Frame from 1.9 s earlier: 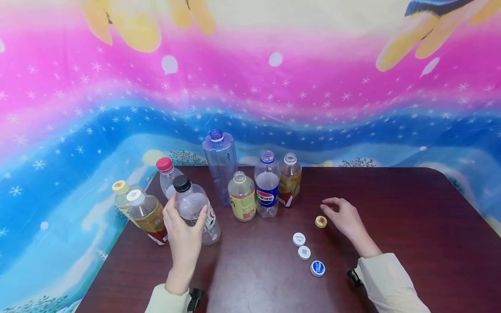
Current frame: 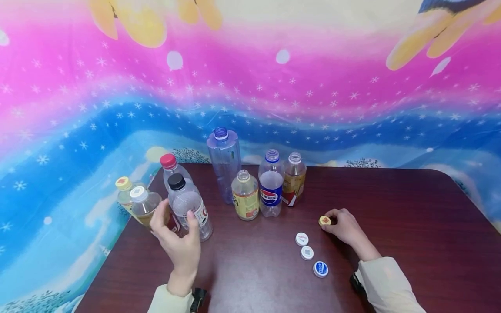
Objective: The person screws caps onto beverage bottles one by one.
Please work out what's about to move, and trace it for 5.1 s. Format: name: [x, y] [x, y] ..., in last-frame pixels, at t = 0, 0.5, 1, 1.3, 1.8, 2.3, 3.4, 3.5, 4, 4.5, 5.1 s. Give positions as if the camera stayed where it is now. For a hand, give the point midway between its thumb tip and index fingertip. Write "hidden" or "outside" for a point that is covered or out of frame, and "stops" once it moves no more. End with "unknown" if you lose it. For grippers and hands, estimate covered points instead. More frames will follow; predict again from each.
short bottle with yellow label: [246, 196] [246, 196] [246, 194] [245, 194] [247, 205] [270, 223] [275, 227] stops
yellow bottle cap: [325, 221] [328, 218] [323, 208] [315, 205] [310, 204] [296, 201] [276, 205] stops
left hand: [180, 208] [239, 197] [243, 193] [243, 194] [247, 201] [270, 220] [278, 223] stops
right hand: [328, 224] [332, 220] [325, 209] [317, 206] [312, 203] [297, 202] [278, 207] stops

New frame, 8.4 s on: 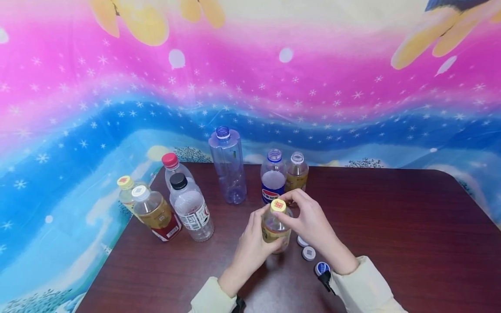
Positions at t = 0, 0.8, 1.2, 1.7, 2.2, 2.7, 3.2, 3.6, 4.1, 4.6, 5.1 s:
short bottle with yellow label: [276, 227] [278, 230] [279, 229] [300, 209] [333, 201] [338, 201] stops
yellow bottle cap: [278, 205] [280, 204] [282, 203] [314, 185] [347, 179] stops
tall translucent purple bottle: [229, 166] [229, 166] [229, 166] [229, 166] [229, 166] [229, 166] [228, 163] [227, 164] [227, 169] [230, 177] [241, 192]
white cap with red print: [302, 241] [302, 241] [302, 241] [302, 241] [302, 241] [302, 241] [302, 241] [303, 238] [304, 238] [309, 224] [316, 198]
left hand: [279, 222] [279, 219] [272, 211] [240, 171] [229, 164] [229, 163] [227, 164] [228, 166] [230, 172] [232, 180] [244, 197]
right hand: [280, 208] [280, 206] [282, 204] [315, 185] [348, 179] [352, 175] [309, 212] [305, 237] [304, 242] [310, 226] [315, 197]

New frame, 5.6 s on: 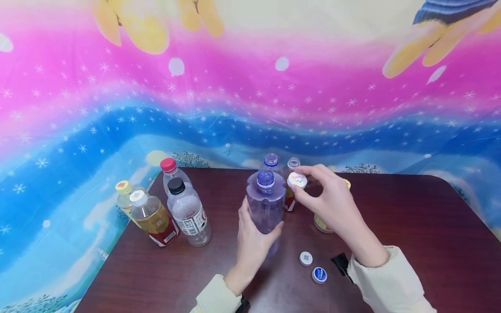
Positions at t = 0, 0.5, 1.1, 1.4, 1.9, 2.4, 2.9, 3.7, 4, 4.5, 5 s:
tall translucent purple bottle: [266, 207] [274, 210] stops
white cap with red print: [297, 180] [280, 177] [276, 178] stops
left hand: [267, 210] [277, 213] stops
right hand: [297, 180] [279, 175] [276, 178] [276, 177] [281, 178] [278, 178] [276, 177] [275, 176] [275, 177] [275, 178] [281, 179]

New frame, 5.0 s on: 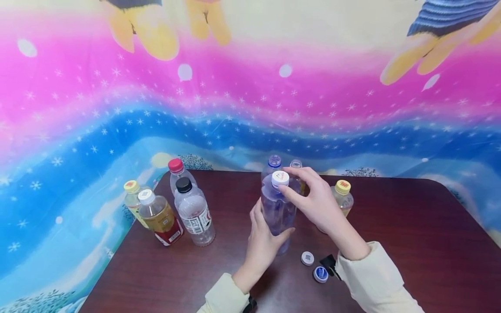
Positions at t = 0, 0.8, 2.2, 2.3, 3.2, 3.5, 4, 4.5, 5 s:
tall translucent purple bottle: [278, 210] [242, 197] [229, 180] stops
white cap with red print: [280, 178] [237, 166] [223, 151] stops
Pepsi bottle with blue label: [272, 168] [272, 168] [272, 168] [272, 168] [272, 168] [272, 168] [274, 186] [274, 188] [279, 205]
blue and white Pepsi cap: [321, 274] [321, 274] [321, 273] [321, 272] [329, 256] [328, 252] [327, 246] [327, 244] [333, 229]
left hand: [279, 213] [245, 201] [230, 187] [229, 187] [262, 196] [273, 184] [271, 178] [273, 180] [277, 198]
right hand: [284, 178] [312, 217] [321, 278] [321, 277] [326, 260] [325, 255] [326, 247] [327, 246] [334, 230]

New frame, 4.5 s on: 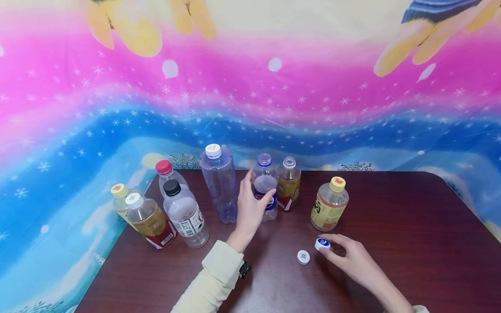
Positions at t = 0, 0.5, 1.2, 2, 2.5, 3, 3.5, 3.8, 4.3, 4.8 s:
Pepsi bottle with blue label: [265, 188] [271, 206] [278, 221] stops
blue and white Pepsi cap: [323, 243] [328, 227] [308, 191] [282, 191] stops
left hand: [266, 179] [271, 198] [280, 217] stops
right hand: [322, 245] [329, 228] [308, 190] [284, 189] [282, 192] [284, 193] [284, 193] [284, 193] [284, 193] [281, 191]

